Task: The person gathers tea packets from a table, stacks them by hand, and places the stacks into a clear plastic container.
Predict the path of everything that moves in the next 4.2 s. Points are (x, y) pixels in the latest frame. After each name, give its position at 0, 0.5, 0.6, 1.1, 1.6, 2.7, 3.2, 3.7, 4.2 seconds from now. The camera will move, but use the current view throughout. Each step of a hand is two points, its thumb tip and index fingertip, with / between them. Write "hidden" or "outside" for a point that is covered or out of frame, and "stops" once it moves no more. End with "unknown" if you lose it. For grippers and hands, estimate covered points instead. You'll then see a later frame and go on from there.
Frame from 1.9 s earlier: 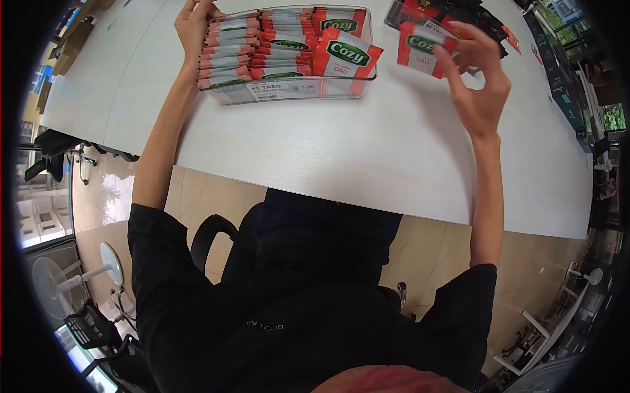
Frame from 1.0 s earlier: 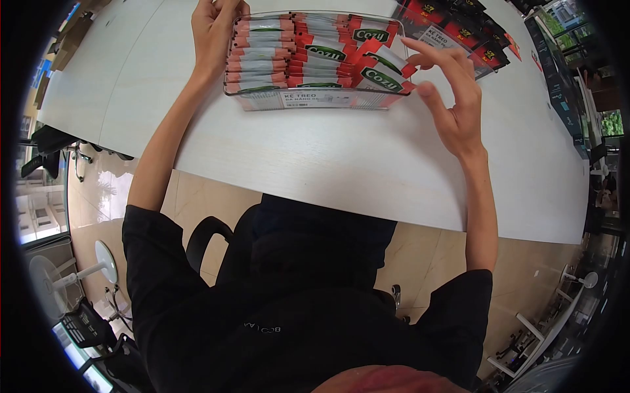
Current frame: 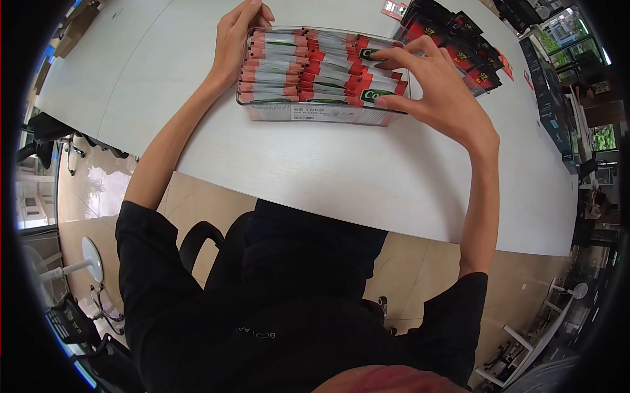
red Cozy tea packet: (378, 96) (376, 95) (375, 95) (372, 95) (365, 95) (367, 108) stops
right hand: (385, 97)/(387, 61) (384, 100)/(370, 61) (382, 100)/(370, 58) (381, 99)/(373, 62) (372, 106)/(370, 79) (371, 116)/(357, 69) (374, 110)/(366, 88) (382, 109)/(378, 94) (379, 114)/(368, 77)

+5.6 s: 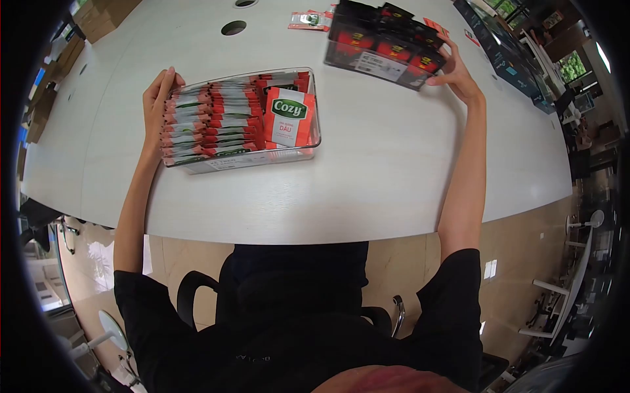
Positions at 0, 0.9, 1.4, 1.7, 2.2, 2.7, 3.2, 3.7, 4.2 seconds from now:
clear bin of black and red sachets: (384, 46) (458, 67) (481, 76) stops
stack of red Cozy tea packets: (436, 28) (436, 28) (436, 28) (436, 28) (422, 23) (423, 22) (394, 33) (338, 103) (305, 229)
left hand: (171, 68)/(176, 91) (176, 69)/(181, 92) (181, 64)/(183, 91) (180, 68)/(181, 93) (169, 74)/(174, 92) (170, 69)/(174, 87) (181, 67)/(183, 91) (160, 73)/(165, 88) (316, 213)/(280, 171)
right hand: (428, 85)/(434, 33) (497, 99)/(510, 93) (396, 45)/(402, 30) (429, 47)/(441, 39) (416, 29)/(422, 26) (418, 24)/(424, 24) (406, 47)/(406, 44) (368, 94)/(378, 86) (362, 194)/(354, 168)

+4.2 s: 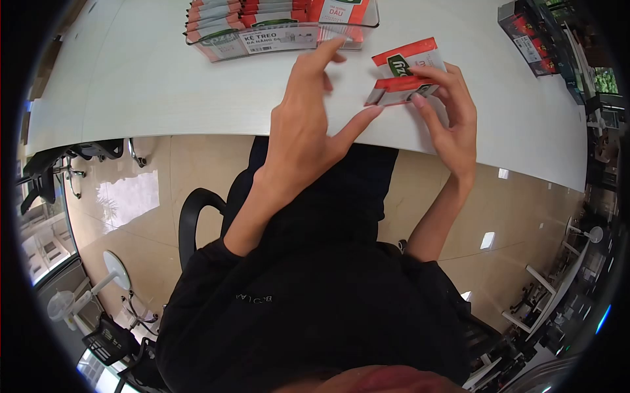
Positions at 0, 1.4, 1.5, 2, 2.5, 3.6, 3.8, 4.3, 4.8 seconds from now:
stack of red Cozy tea packets: (406, 73) (389, 80) (377, 83) (380, 85) (384, 93) (364, 74) (363, 73) (352, 81) (341, 66)
left hand: (371, 105)/(341, 45) (362, 109)/(363, 87) (364, 115)/(366, 92) (365, 112)/(367, 77) (366, 118)/(369, 92) (369, 112)/(386, 80) (363, 104)/(366, 73) (357, 111)/(368, 84) (349, 98)/(361, 74)
right hand: (417, 98)/(416, 66) (425, 89)/(432, 75) (435, 91)/(442, 73) (406, 101)/(401, 84) (419, 105)/(416, 93) (395, 111)/(402, 95) (401, 107)/(409, 92) (395, 107)/(397, 89) outside

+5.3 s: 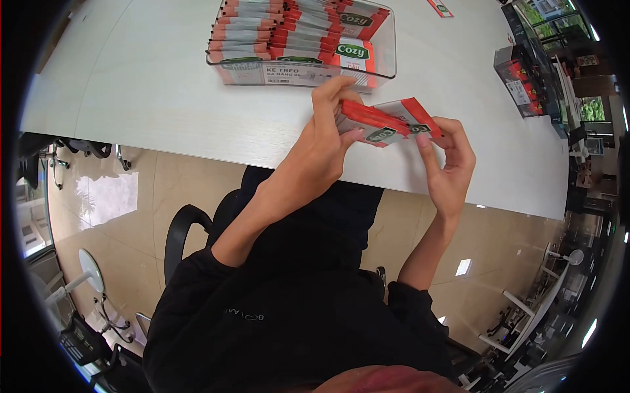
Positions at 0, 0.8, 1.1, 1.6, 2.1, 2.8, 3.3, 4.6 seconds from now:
stack of red Cozy tea packets: (372, 125) (374, 119) (373, 118) (374, 117) (371, 115) (392, 141) (382, 129) (385, 126)
small bunch of red Cozy tea packets: (352, 59) (355, 59) (353, 54) (356, 52) (389, 38) hidden hidden hidden
left hand: (356, 133)/(355, 84) (354, 127)/(361, 106) (352, 126)/(359, 104) (353, 127)/(363, 103) (353, 126)/(357, 93) (368, 151)/(388, 108) (368, 146)/(378, 108) (371, 129)/(365, 99)
right hand: (420, 132)/(426, 123) (376, 55)/(369, 43) (365, 58)/(357, 35) (367, 60)/(352, 27) (395, 48)/(402, 23) (405, 153)/(404, 133) (387, 147)/(402, 106) (391, 143)/(402, 127)

